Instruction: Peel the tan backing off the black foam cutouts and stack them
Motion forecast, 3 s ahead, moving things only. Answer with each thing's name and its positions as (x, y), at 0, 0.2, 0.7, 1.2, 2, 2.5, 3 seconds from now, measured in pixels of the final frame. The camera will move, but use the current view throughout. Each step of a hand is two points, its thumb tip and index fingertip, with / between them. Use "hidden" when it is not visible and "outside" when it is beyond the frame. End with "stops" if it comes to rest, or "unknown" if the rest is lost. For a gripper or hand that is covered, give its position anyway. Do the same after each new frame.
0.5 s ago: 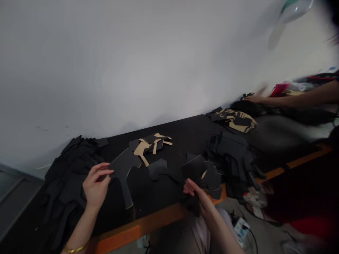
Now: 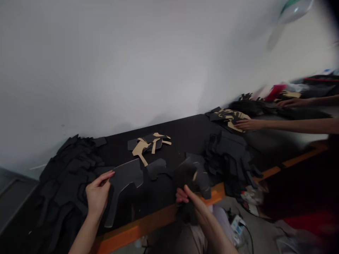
stack of black foam cutouts: (191, 180) (181, 181) (180, 184) (165, 187) (174, 181) (173, 186) (173, 186)
black foam cutout with tan backing: (127, 175) (139, 170) (137, 170) (154, 171) hidden hidden hidden
black foam cutout with tan backing: (140, 147) (140, 147) (140, 147) (140, 147) (139, 149) (135, 130) (164, 160)
left hand: (113, 178)/(115, 173) (123, 176)/(122, 170) (130, 181)/(125, 171) (150, 186)/(143, 175) (142, 149)/(146, 142) (130, 134)/(133, 133) (159, 172)/(164, 168)
right hand: (186, 186)/(187, 198) (176, 185)/(176, 199) (179, 178)/(175, 199) (154, 200)/(153, 198) (166, 189)/(169, 199) (166, 196)/(169, 206) (167, 201)/(171, 211)

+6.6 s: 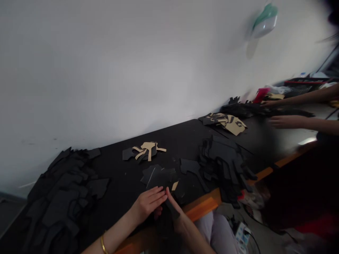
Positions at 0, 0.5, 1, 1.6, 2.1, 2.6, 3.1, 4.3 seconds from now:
stack of black foam cutouts: (165, 192) (162, 188) (167, 187) (170, 191) (166, 186) (171, 188) (176, 191) (176, 186)
black foam cutout with tan backing: (149, 147) (149, 147) (150, 146) (159, 178) hidden hidden hidden hidden
black foam cutout with tan backing: hidden hidden hidden (150, 151) (149, 150) (149, 150) (140, 147) (139, 136)
left hand: (159, 203)/(168, 197) (147, 171)/(150, 171) (152, 145)/(150, 147) (154, 184)/(148, 187) (147, 150)/(147, 150) (151, 151)/(151, 144) (135, 145)/(136, 143) (132, 138)/(135, 143)
right hand: (166, 188)/(160, 205) (159, 202)/(154, 203) (159, 202)/(154, 203) (165, 192)/(158, 204) (159, 201)/(157, 208) unknown

